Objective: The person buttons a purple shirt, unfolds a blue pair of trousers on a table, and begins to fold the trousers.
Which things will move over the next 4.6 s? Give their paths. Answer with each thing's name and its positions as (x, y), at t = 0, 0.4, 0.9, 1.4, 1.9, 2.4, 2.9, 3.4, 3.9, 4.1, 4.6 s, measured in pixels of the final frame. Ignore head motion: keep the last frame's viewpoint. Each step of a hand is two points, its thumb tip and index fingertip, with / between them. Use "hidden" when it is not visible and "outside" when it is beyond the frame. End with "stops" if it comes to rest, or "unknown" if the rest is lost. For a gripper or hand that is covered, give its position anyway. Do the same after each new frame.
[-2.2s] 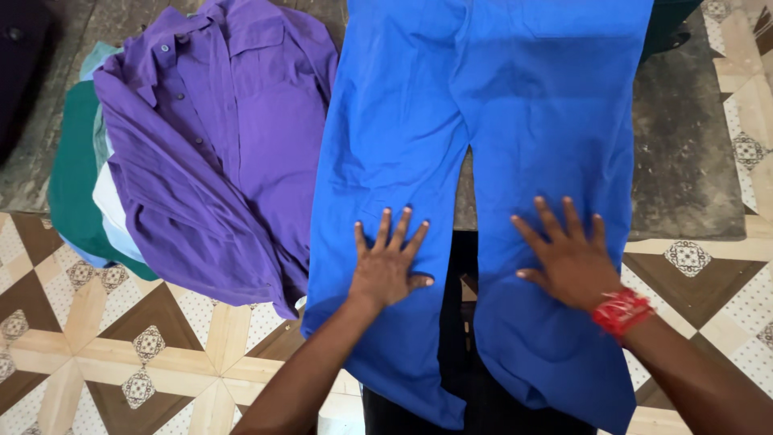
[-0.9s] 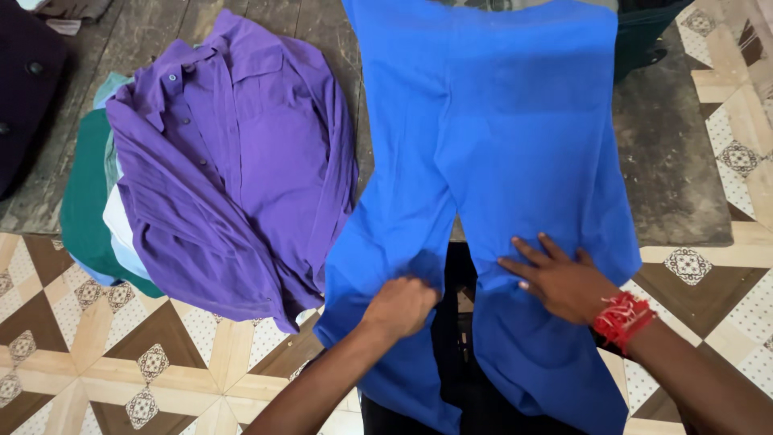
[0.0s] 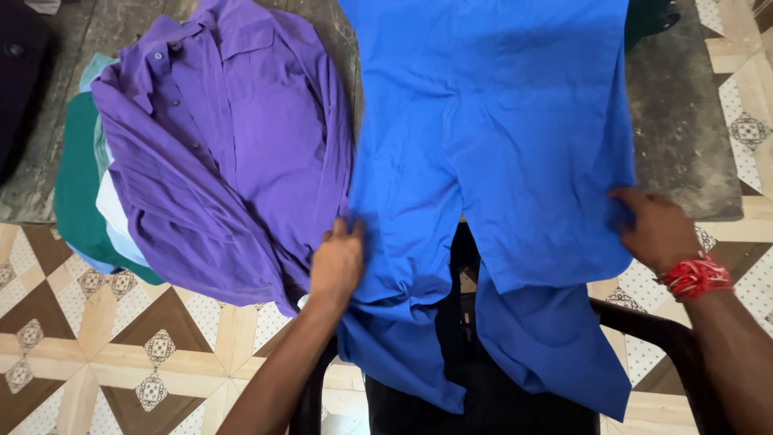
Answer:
blue trousers: (469, 193) (463, 184) (457, 196) (469, 209) (474, 231) (475, 234) (477, 231) (482, 225) (485, 231) (488, 234) (492, 231)
left hand: (355, 257)/(356, 218) (300, 288)/(299, 262) (415, 313)/(424, 247) (412, 297)/(420, 276) (402, 261)/(386, 233) (369, 272)/(377, 255) (442, 212)/(436, 170) (449, 226)/(435, 174) (440, 145)/(424, 110) (424, 143)/(409, 111) (410, 186)/(391, 146)
right hand: (621, 228)/(615, 189) (657, 264)/(640, 224) (529, 293)/(507, 242) (550, 283)/(515, 264) (550, 258)/(549, 247) (575, 248)/(566, 202) (517, 179)/(519, 138) (525, 128)/(537, 95) (538, 114)/(547, 83) (592, 100)/(612, 72) (597, 156)/(610, 119)

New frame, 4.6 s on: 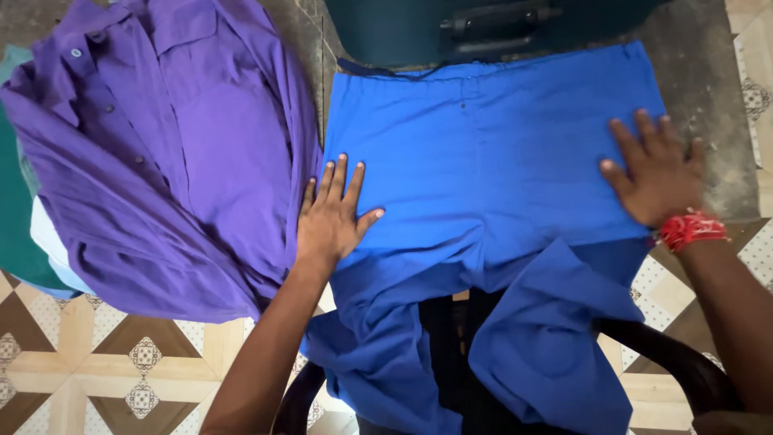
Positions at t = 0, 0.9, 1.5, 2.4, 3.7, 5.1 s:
blue trousers: (477, 256) (471, 260) (491, 304) (486, 298) (507, 236) (434, 266)
left hand: (383, 209)/(359, 162) (358, 196)/(340, 176) outside/(576, 375) (458, 284)/(465, 242) (322, 156)/(326, 141) (293, 213)/(281, 210)
right hand: (595, 167)/(610, 121) (526, 274)/(531, 202) (508, 388)/(492, 270) (592, 237)/(541, 234) outside (540, 182)/(540, 172)

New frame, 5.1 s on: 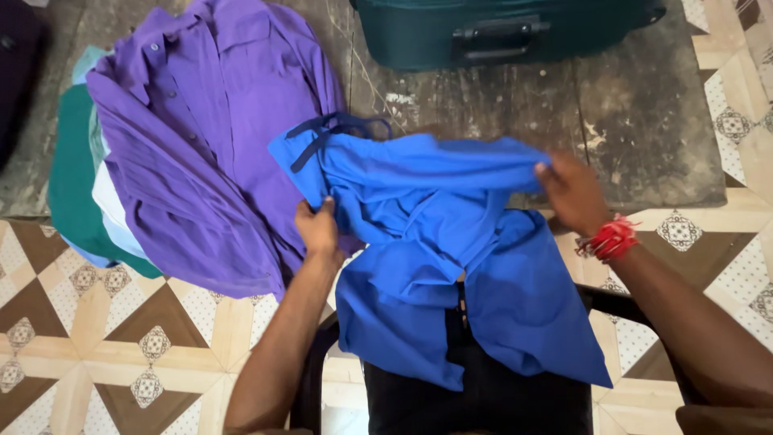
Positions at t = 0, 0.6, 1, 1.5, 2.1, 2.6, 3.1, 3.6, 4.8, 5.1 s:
blue trousers: (449, 242) (431, 188) (445, 235) (469, 168) (468, 175) (492, 188) (489, 183) (483, 186) (478, 162) (473, 160)
left hand: (329, 193)/(318, 192) (156, 95)/(138, 58) (227, 122)/(229, 94) (355, 96)/(334, 76) (508, 299)/(514, 266) (509, 428)/(535, 407) (508, 402)/(525, 368) (457, 303)/(458, 301) (337, 304)/(341, 296) (283, 289)/(307, 262)
right hand: (540, 166)/(540, 162) (708, 104)/(704, 113) (681, 73)/(679, 72) (603, 55)/(624, 33) (532, 278)/(512, 261) (646, 236)/(639, 220) (574, 266)/(587, 244) (485, 368)/(482, 321) (472, 385)/(481, 386) (473, 376)/(446, 382)

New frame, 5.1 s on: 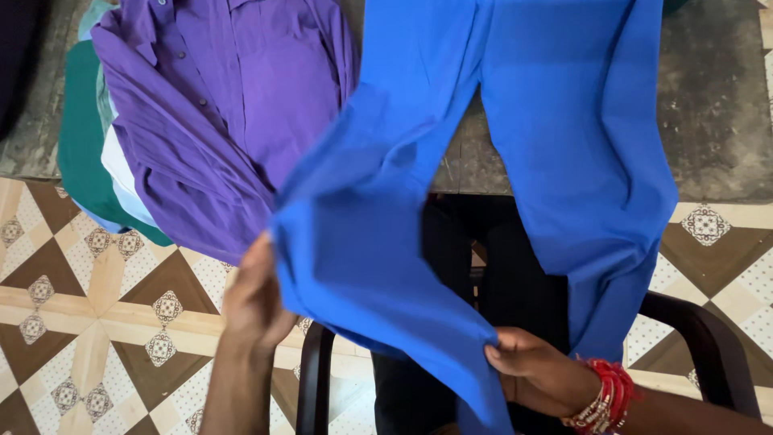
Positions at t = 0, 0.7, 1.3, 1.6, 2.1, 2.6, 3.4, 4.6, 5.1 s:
blue trousers: (493, 121) (497, 129) (497, 129) (497, 129) (500, 125) (510, 109) (510, 125) (500, 122) (495, 133)
left hand: (287, 258)/(312, 229) (329, 346)/(306, 294) (539, 298)/(522, 256) (540, 300)/(545, 259) (537, 302)/(545, 262) (536, 297)/(546, 263) (535, 289)/(558, 275) (455, 288)/(462, 244) (439, 285)/(439, 273)
right hand: (482, 350)/(453, 353) (488, 385)/(487, 374) (549, 253)/(548, 229) (588, 196)/(598, 169) outside (614, 193)/(641, 158) (607, 230)/(632, 209) (521, 281)/(523, 234) (532, 263)/(525, 253)

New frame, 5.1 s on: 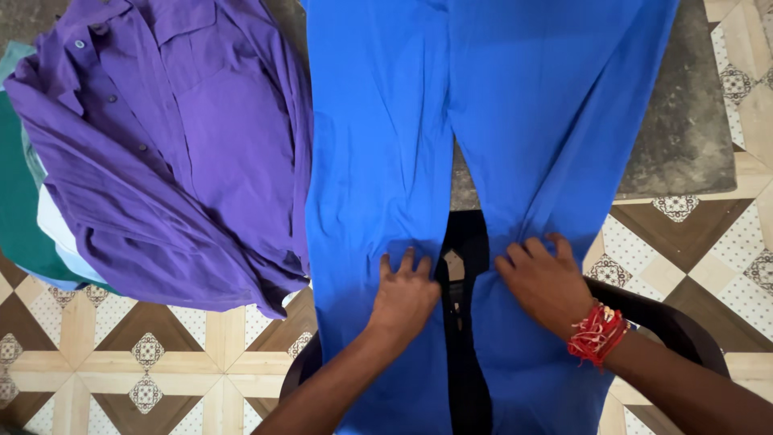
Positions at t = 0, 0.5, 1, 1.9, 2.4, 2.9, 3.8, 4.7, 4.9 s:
blue trousers: (465, 139) (458, 184) (459, 192) (474, 168) (484, 158) (482, 155) (488, 206) (479, 237) (476, 238)
left hand: (423, 302)/(423, 290) (437, 320)/(429, 313) (373, 276)/(361, 252) (390, 273)/(388, 251) (415, 285)/(416, 258) (417, 288)/(417, 264) (420, 273)/(404, 270) (405, 258)/(395, 247) (381, 220)/(363, 197)
right hand: (515, 273)/(507, 263) (505, 316)/(507, 308) (522, 263)/(529, 229) (543, 282)/(551, 270) (534, 260)/(523, 244) (538, 264)/(525, 247) (519, 284)/(539, 278) (530, 260)/(531, 255) (536, 225)/(540, 210)

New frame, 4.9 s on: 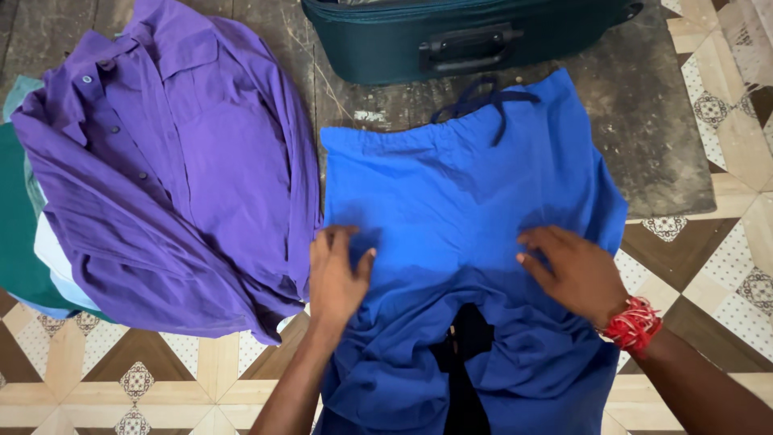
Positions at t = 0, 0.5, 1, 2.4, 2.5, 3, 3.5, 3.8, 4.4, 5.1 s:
blue trousers: (465, 272) (468, 274) (466, 275) (439, 195) (418, 174) (249, 168) (273, 191) (266, 202) (269, 192) (264, 190)
left hand: (374, 255)/(356, 232) (363, 247)/(330, 220) (362, 242)/(362, 242) (199, 38)/(216, 46) outside outside (86, 174)/(24, 166) (249, 296)/(181, 304) (229, 403)/(218, 400) (478, 351)/(446, 316)
right hand: (521, 259)/(524, 245) (521, 265)/(524, 238) (537, 240)/(547, 207) outside outside outside (299, 38)/outside (453, 219)/(446, 179) (507, 276)/(517, 258) (544, 324)/(535, 313)

